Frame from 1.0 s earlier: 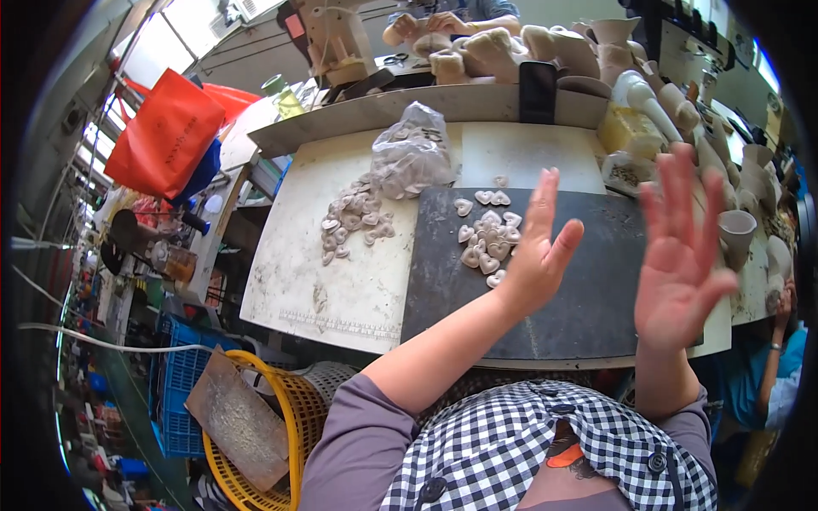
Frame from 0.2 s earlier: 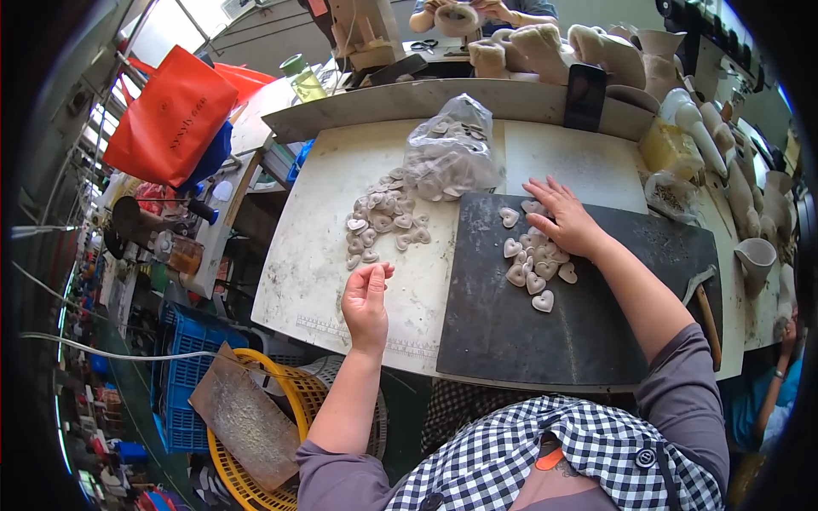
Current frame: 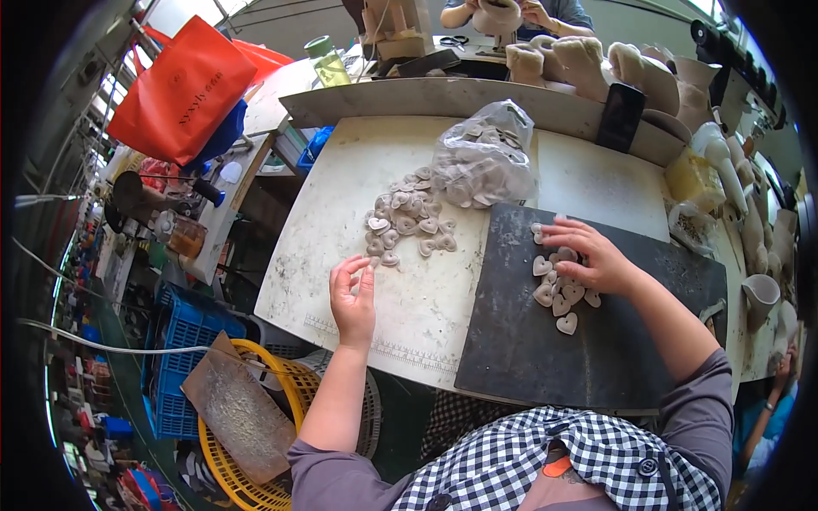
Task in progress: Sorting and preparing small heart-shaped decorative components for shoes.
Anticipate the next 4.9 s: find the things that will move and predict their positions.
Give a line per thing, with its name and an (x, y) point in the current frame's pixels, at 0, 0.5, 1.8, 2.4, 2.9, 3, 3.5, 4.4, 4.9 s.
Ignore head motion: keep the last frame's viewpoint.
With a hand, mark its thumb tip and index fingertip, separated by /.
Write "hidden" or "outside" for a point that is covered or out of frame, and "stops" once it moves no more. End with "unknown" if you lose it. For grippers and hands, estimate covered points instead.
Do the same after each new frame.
large bunch of beige heart pieces: (408, 218) (425, 211) (506, 242) (576, 278) (576, 278) (576, 278) (576, 278) (581, 288) (584, 288)
small bunch of beige heart pieces: (561, 281) (560, 303) (560, 303) hidden hidden hidden hidden hidden hidden
clear plastic bag of hearts: (483, 158) (483, 158) (483, 158) (483, 158) (483, 158) (483, 158) (483, 158) (483, 158) (508, 151)
left hand: (374, 271)/(369, 261) (428, 232)/(409, 199) (523, 260)/(509, 202) (520, 293)/(507, 227) (465, 278)/(449, 264) (458, 259)/(443, 255) (396, 194)/(386, 200) (556, 226)/(548, 219) (480, 122)/(471, 116)
right hand: (560, 264)/(548, 239) (453, 195)/(432, 158) (512, 210)/(500, 209) (628, 261)/(616, 242) (634, 275)/(625, 258) (637, 274)/(627, 259) (609, 272)/(614, 248) (602, 261)/(601, 241) (611, 250)/(609, 238)

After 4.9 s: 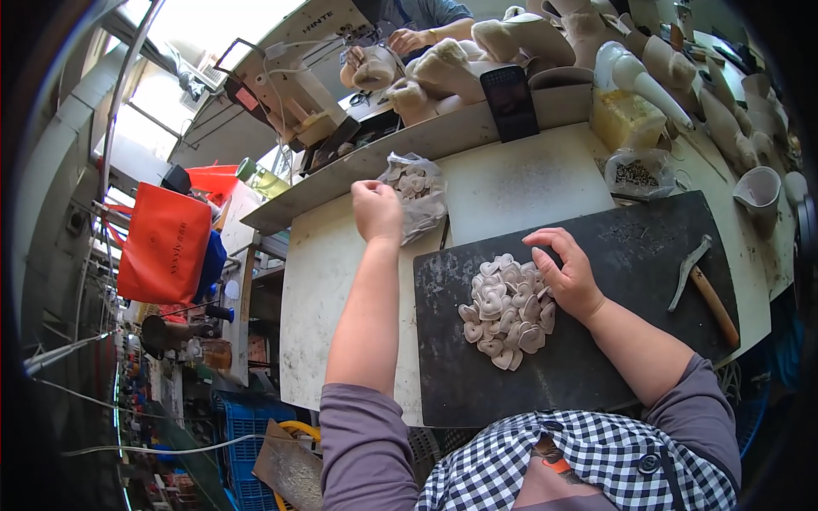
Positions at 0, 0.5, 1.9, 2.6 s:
clear plastic bag of hearts: (417, 198) (411, 202) (343, 254) (340, 253)
left hand: (381, 185)/(372, 183) (380, 161)/(377, 169) (297, 209)/(294, 200) (286, 223)/(270, 219)

